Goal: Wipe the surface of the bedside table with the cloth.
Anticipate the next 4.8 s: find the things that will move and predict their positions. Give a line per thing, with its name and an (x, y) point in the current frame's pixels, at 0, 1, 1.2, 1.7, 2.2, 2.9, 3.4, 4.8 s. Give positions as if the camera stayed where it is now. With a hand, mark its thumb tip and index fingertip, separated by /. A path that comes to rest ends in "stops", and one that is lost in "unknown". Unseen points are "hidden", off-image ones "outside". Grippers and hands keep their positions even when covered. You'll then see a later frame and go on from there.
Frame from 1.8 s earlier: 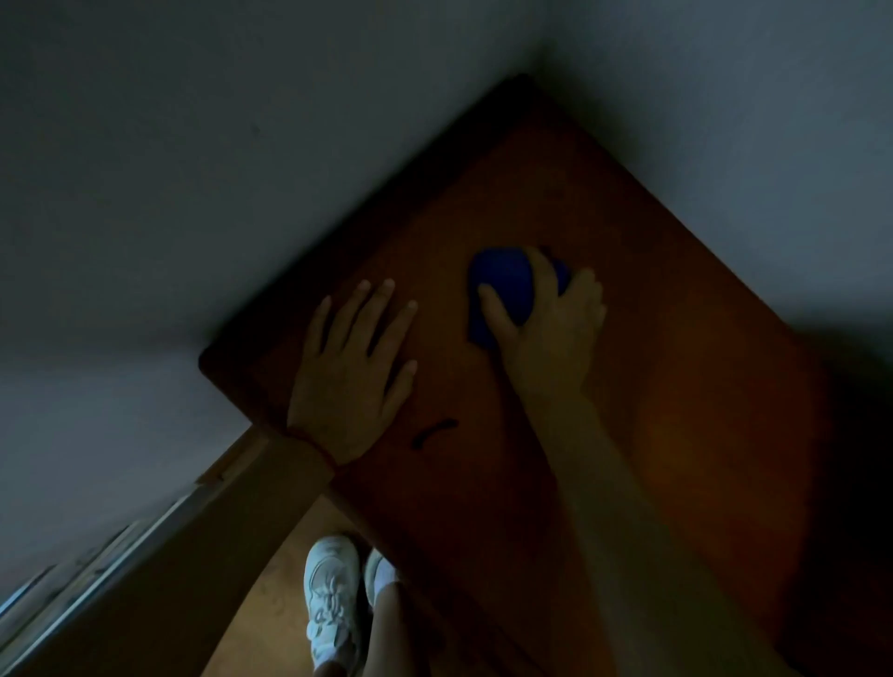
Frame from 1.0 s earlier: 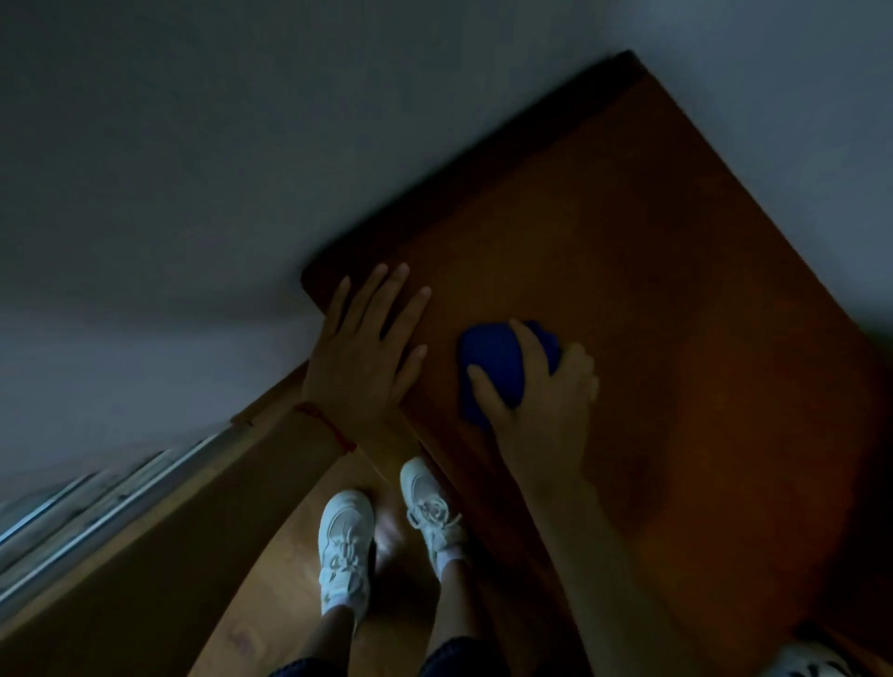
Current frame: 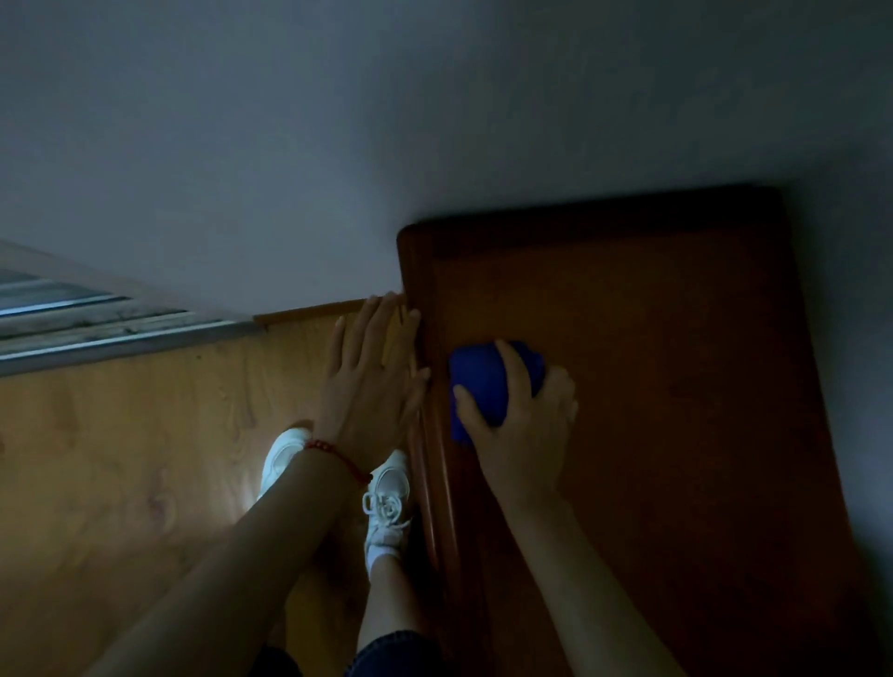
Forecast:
blue cloth: (491, 384) (556, 246) (537, 252) (606, 226) (622, 301) (717, 222) (745, 281) (742, 396)
left hand: (429, 356)/(407, 309) (468, 333)/(443, 289) (493, 322)/(466, 274) (497, 318)/(469, 271) (558, 314)/(535, 264) (627, 311)/(618, 257) (626, 313)/(615, 260) (554, 444)/(475, 365)
right hand: (456, 383)/(500, 340) (530, 235)/(581, 208) (519, 243)/(558, 207) (583, 223)/(633, 187) (598, 295)/(638, 266) (702, 215)/(758, 199) (733, 266)/(789, 255) (689, 436)/(748, 336)

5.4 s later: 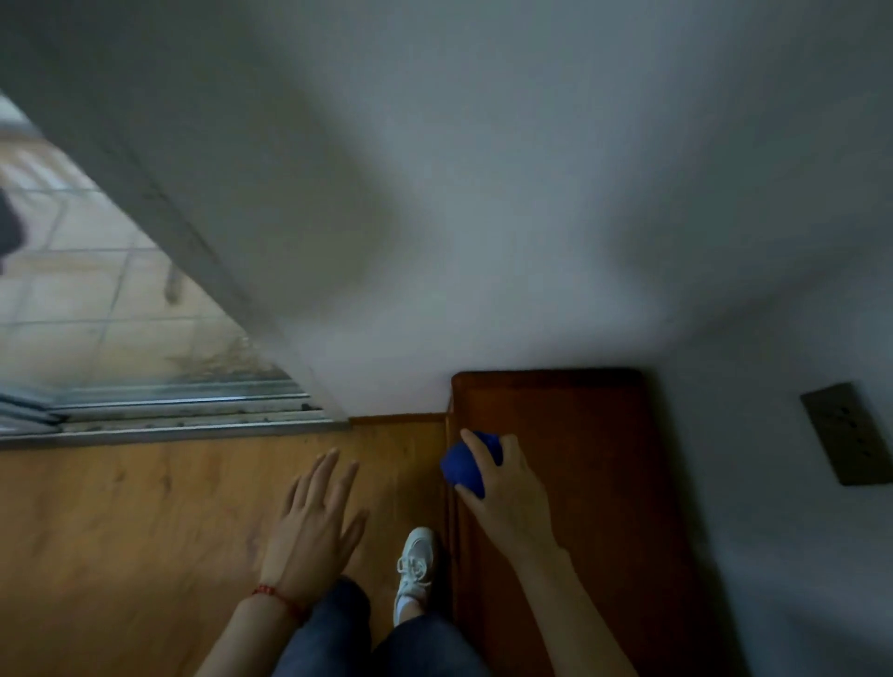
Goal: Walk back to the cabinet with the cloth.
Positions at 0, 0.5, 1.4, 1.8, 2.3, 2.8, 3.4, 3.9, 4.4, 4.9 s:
blue cloth: (470, 462) (327, 486) outside outside outside outside outside outside outside outside
left hand: (365, 489)/(348, 467) (153, 564)/(148, 547) outside outside outside outside outside outside outside unknown
right hand: (451, 502)/(467, 433) (323, 547)/(316, 460) outside outside outside outside outside outside outside unknown

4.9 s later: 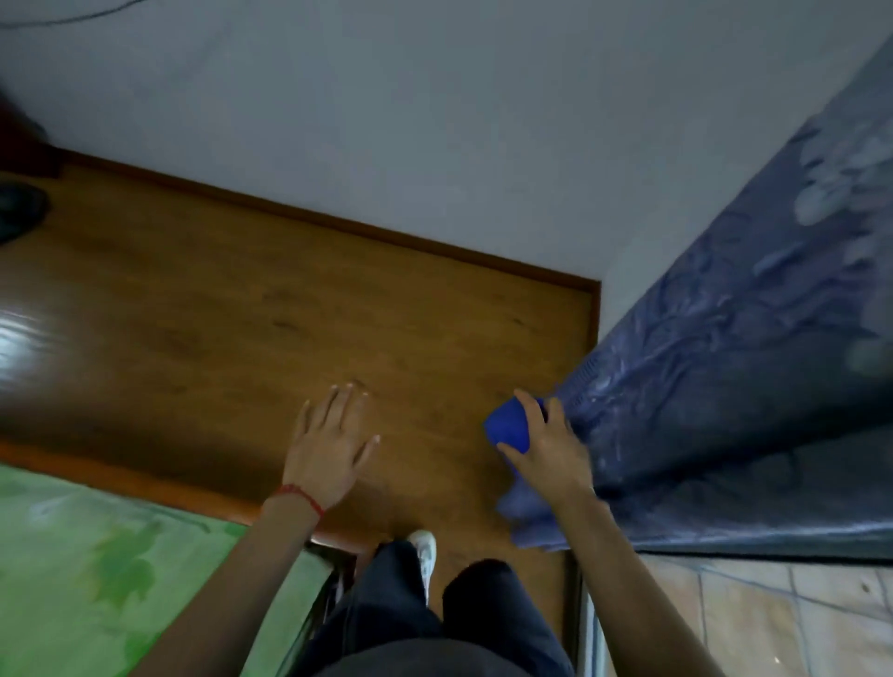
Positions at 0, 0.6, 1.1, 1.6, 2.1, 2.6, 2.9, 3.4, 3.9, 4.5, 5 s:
blue cloth: (512, 426) (455, 270) (354, 240) (214, 210) (88, 165) outside outside outside outside outside outside
left hand: (373, 440)/(351, 422) (357, 310)/(329, 285) (298, 341)/(262, 341) (153, 303)/(143, 335) outside outside outside outside outside outside outside
right hand: (500, 438)/(520, 386) (448, 281)/(449, 239) (353, 253)/(331, 216) (214, 223)/(191, 188) (84, 175)/(66, 144) outside outside outside outside outside outside

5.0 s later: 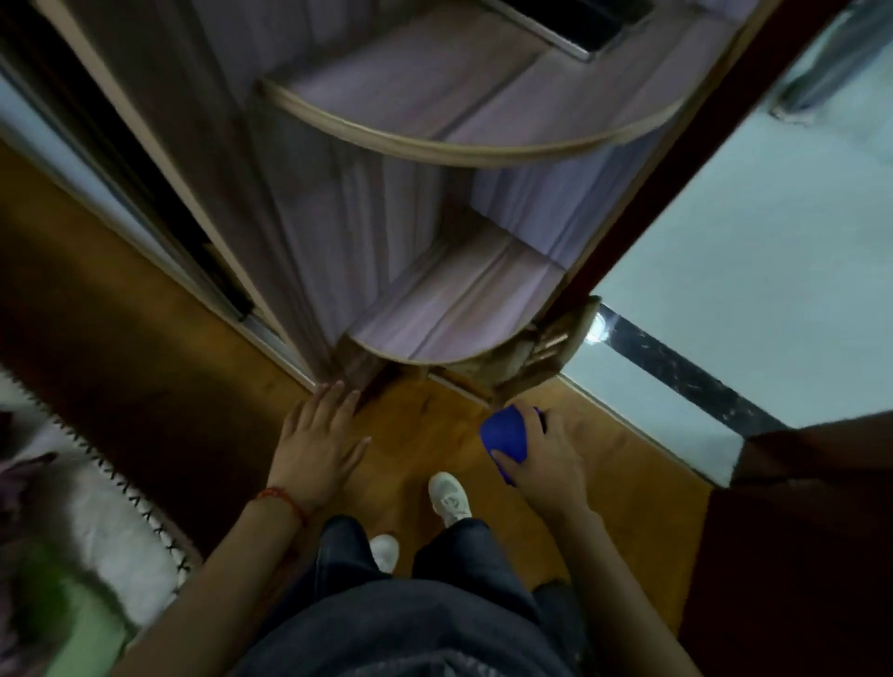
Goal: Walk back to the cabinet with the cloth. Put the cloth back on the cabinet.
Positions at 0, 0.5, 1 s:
blue cloth: (508, 436) (461, 368) (417, 348)
left hand: (366, 438)/(346, 412) (347, 433)/(313, 444) (327, 433)/(295, 441)
right hand: (495, 443)/(522, 392) (457, 381)/(447, 333) (409, 358)/(410, 322)

